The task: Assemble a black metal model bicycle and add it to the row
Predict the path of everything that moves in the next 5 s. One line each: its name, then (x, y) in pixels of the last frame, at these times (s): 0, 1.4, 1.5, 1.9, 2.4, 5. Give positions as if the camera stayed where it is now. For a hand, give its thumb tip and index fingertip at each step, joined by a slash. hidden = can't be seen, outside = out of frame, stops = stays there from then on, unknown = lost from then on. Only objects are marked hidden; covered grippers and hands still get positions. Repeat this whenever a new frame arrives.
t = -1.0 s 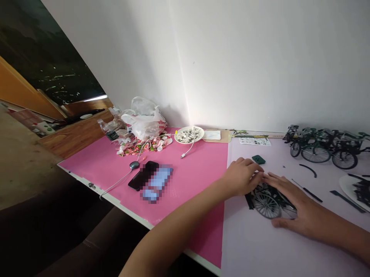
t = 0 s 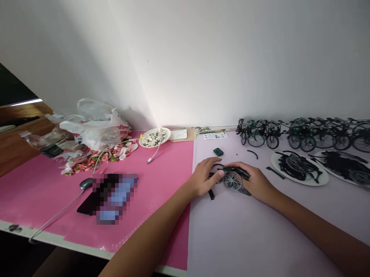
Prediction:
black model bicycle frame: hidden (226, 163) (225, 163) (210, 151) (207, 150) (215, 156)
bunch of model bicycle wheels and parts: (232, 177) (231, 188) stops
left hand: (224, 172)/(223, 161) (217, 164)/(219, 159) (215, 162)/(217, 159) (210, 157)/(202, 151) (213, 156)/(205, 157) (220, 165)/(213, 164)

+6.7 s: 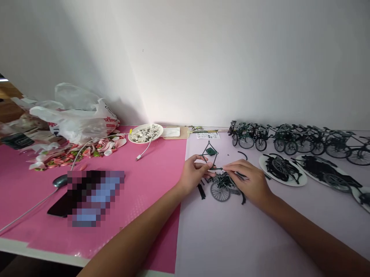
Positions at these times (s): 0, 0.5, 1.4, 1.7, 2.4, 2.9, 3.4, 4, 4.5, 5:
black model bicycle frame: (209, 154) (213, 157) (220, 162) (217, 163) (205, 157) (199, 152) (196, 152) (195, 151) stops
thin black screwdriver: (231, 172) (230, 176) (239, 174) (238, 174) hidden hidden hidden hidden hidden hidden
left hand: (216, 161)/(206, 162) (221, 165)/(214, 169) (229, 175)/(221, 164) (228, 176)/(223, 170) (216, 168)/(214, 167) (208, 164)/(207, 161) (205, 162)/(204, 160) (204, 162)/(203, 161) (202, 160)/(199, 159) (203, 161)/(200, 160)
right hand: (228, 170)/(222, 171) (225, 172)/(218, 172) (227, 171)/(225, 170) (227, 171)/(223, 171) (224, 176)/(217, 178) (225, 172)/(218, 168) (223, 189)/(219, 169) (234, 164)/(234, 166) (222, 190)/(218, 164) (226, 171)/(222, 169)

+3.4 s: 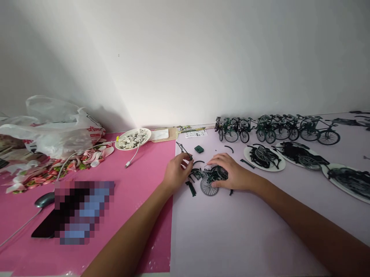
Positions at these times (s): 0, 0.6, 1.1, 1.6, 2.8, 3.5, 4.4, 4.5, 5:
right hand: (212, 184)/(207, 165) (221, 159)/(222, 161) (211, 185)/(206, 161) (214, 166)/(210, 165) (206, 181)/(200, 178) (204, 184)/(197, 181) (207, 175)/(203, 176) (208, 173)/(202, 173) (208, 172)/(202, 169)

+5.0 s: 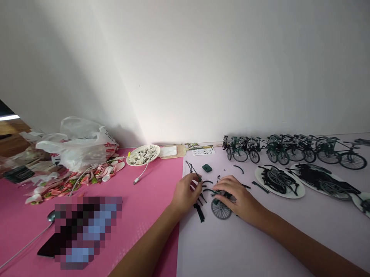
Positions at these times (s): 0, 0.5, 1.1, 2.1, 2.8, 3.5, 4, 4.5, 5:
black model bicycle frame: (193, 170) (192, 170) (193, 170) (203, 174) (202, 176) (205, 176) stops
left hand: (201, 182)/(201, 179) (201, 182)/(200, 180) (202, 183)/(202, 180) (206, 190)/(211, 186) (206, 194)/(210, 191) (209, 193)/(211, 190) (208, 192)/(209, 192) (210, 192)/(211, 193) (213, 192)/(213, 197)
right hand: (218, 194)/(212, 190) (217, 199)/(212, 202) (217, 197)/(211, 201) (224, 189)/(218, 192) (221, 191)/(216, 195) (221, 192)/(215, 188) (221, 193)/(214, 190) (220, 195)/(217, 190) (220, 193)/(220, 193)

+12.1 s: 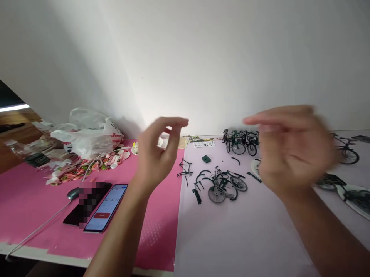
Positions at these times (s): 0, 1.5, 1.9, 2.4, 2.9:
left hand: (177, 130)/(187, 126) (184, 168)/(190, 163) (203, 171)/(206, 170) (217, 176)/(218, 170) (215, 174)/(211, 168)
right hand: (249, 133)/(237, 129) (219, 172)/(216, 172) (221, 169)/(217, 170) (222, 169)/(216, 174) (218, 172)/(213, 174)

